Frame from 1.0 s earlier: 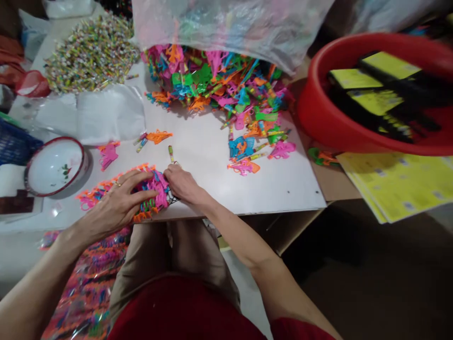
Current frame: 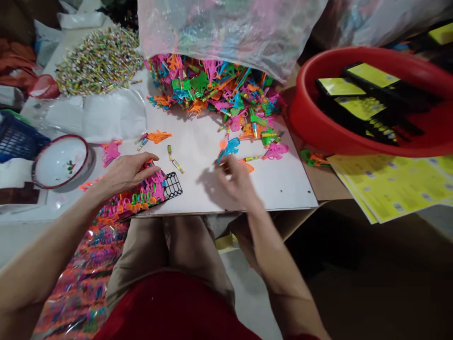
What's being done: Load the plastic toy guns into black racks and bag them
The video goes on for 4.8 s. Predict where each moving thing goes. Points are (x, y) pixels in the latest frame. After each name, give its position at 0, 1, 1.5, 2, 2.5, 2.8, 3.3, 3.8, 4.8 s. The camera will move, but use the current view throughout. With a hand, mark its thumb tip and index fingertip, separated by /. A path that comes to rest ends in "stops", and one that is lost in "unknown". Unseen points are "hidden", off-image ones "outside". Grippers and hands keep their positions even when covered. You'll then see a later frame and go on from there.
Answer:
blue toy gun: (229, 148) (165, 186) (164, 185) (163, 183) (166, 193) stops
blue toy gun: (232, 145) (232, 145) (232, 145) (232, 145) (233, 144) (190, 155) (171, 191) (168, 186) (168, 186)
pinkish-orange toy gun: (246, 166) (246, 166) (246, 166) (246, 166) (246, 166) (246, 166) (246, 166) (246, 166) (172, 196)
left hand: (160, 167)/(157, 159) (158, 166)/(163, 163) (158, 167)/(162, 164) (156, 173)/(160, 170) (162, 173)/(167, 162) (167, 170)/(168, 163) (174, 173)/(172, 151) (170, 171)/(168, 163) (167, 170)/(173, 168)
right hand: (216, 171)/(213, 166) (173, 198)/(167, 195) (168, 202)/(156, 187) (166, 204)/(158, 186) (231, 135)/(227, 136) (197, 164)/(195, 159) (175, 181)/(169, 180) (238, 162)/(232, 156) (176, 204)/(173, 204)

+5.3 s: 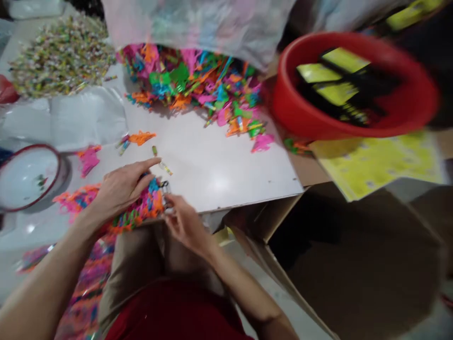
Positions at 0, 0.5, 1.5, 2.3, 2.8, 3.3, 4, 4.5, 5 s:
orange toy gun: (238, 127) (238, 127) (165, 191) (157, 196) (157, 196) hidden hidden hidden hidden
green toy gun: hidden hidden (226, 133) (216, 154) (177, 188) (177, 200) (162, 199) stops
left hand: (150, 176)/(155, 162) (154, 181)/(161, 172) (168, 182)/(162, 160) (159, 178)/(160, 170) (157, 182)/(159, 165) (159, 183)/(163, 168) (160, 181)/(163, 167) (160, 180)/(163, 166) (150, 179)/(156, 164)
right hand: (164, 217)/(157, 200) (255, 129)/(248, 126) (167, 189)/(164, 189) (214, 170)/(210, 166) (183, 191)/(186, 191) (167, 210)/(169, 206) (168, 206)/(163, 206) (159, 215)/(148, 202) (171, 209)/(166, 191)

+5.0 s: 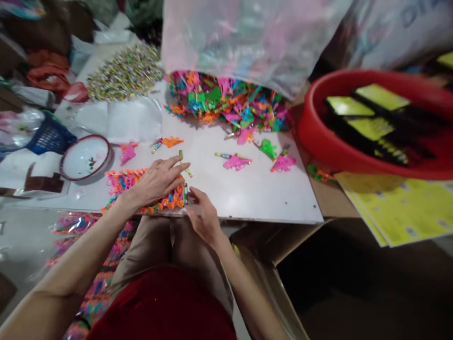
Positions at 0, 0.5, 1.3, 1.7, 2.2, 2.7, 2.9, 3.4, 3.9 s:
black rack of colorful toy guns: (147, 189) (148, 189) (155, 181) (159, 181) stops
left hand: (179, 173)/(185, 162) (148, 213)/(151, 217) (150, 193)/(139, 171) (150, 163)/(143, 152) (143, 165)/(146, 152) (151, 154)/(148, 141) (147, 153)/(147, 143) (143, 167)/(151, 160) (138, 159)/(136, 153)
right hand: (190, 203)/(189, 187) (186, 189)/(181, 186) (170, 194)/(183, 176) (169, 161)/(183, 148) (167, 161)/(170, 151) (163, 147)/(170, 134) (164, 148)/(170, 135) (165, 148)/(168, 134) (165, 146)/(175, 132)

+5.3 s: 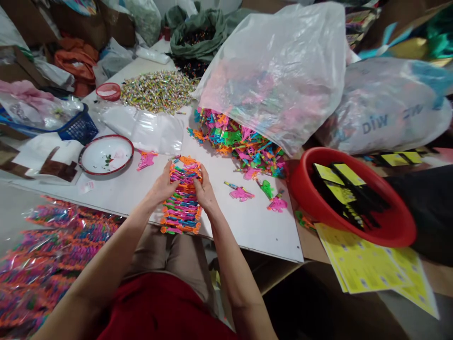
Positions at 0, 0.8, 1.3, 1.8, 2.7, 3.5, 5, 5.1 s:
black rack of colorful toy guns: (183, 195) (181, 198) (189, 204) stops
clear plastic bag: hidden hidden (150, 127) (158, 127) (165, 195) (11, 197) (189, 170) (189, 170)
left hand: (180, 180)/(171, 160) (178, 164)/(181, 160) (180, 133)/(176, 128) (167, 110)/(164, 112) (178, 203)/(177, 210) outside/(55, 212) unknown
right hand: (193, 176)/(200, 163) (187, 166)/(192, 156) (228, 215)/(225, 207) unknown

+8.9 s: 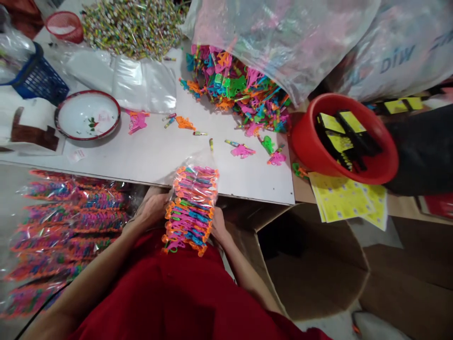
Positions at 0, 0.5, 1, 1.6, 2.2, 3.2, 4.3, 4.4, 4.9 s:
black rack of colorful toy guns: (191, 210) (191, 205) (191, 204) (193, 209) (186, 216) (164, 151) (169, 151) (171, 148) (168, 154)
clear plastic bag: (193, 181) (194, 179) (192, 181) (193, 197) (187, 206) (178, 152) (177, 165) (178, 163) (173, 162)
right hand: (197, 209)/(201, 215) (209, 201)/(210, 190) (215, 198)/(211, 194) (213, 242)/(209, 244) (204, 267)/(207, 273) (233, 131)/(235, 140) (177, 142)/(185, 142) (176, 141)/(185, 141) (170, 139)/(180, 141)

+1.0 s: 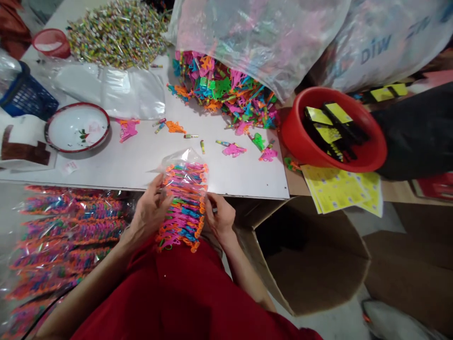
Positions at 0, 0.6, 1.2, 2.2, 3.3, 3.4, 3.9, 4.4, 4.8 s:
black rack of colorful toy guns: (183, 207) (184, 212) (176, 221) (124, 166) (156, 156) (157, 153) (156, 159) (147, 154) (156, 152)
clear plastic bag: (183, 184) (185, 201) (179, 210) (155, 159) (167, 170) (168, 168) (164, 168) (161, 166) (166, 161)
left hand: (169, 195)/(162, 175) (153, 226)/(159, 228) (147, 258)/(142, 268) (106, 131)/(106, 142) (151, 168)/(150, 161) (151, 169)/(151, 161) (155, 174)/(148, 168) (119, 178)/(121, 165) (136, 164)/(142, 156)
right hand: (206, 200)/(202, 195) (206, 243)/(203, 246) (199, 269)/(203, 275) (207, 135)/(210, 143) (166, 148)/(175, 146) (165, 146)/(174, 145) (158, 145)/(170, 146) (164, 147)/(164, 138) (143, 173)/(144, 162)

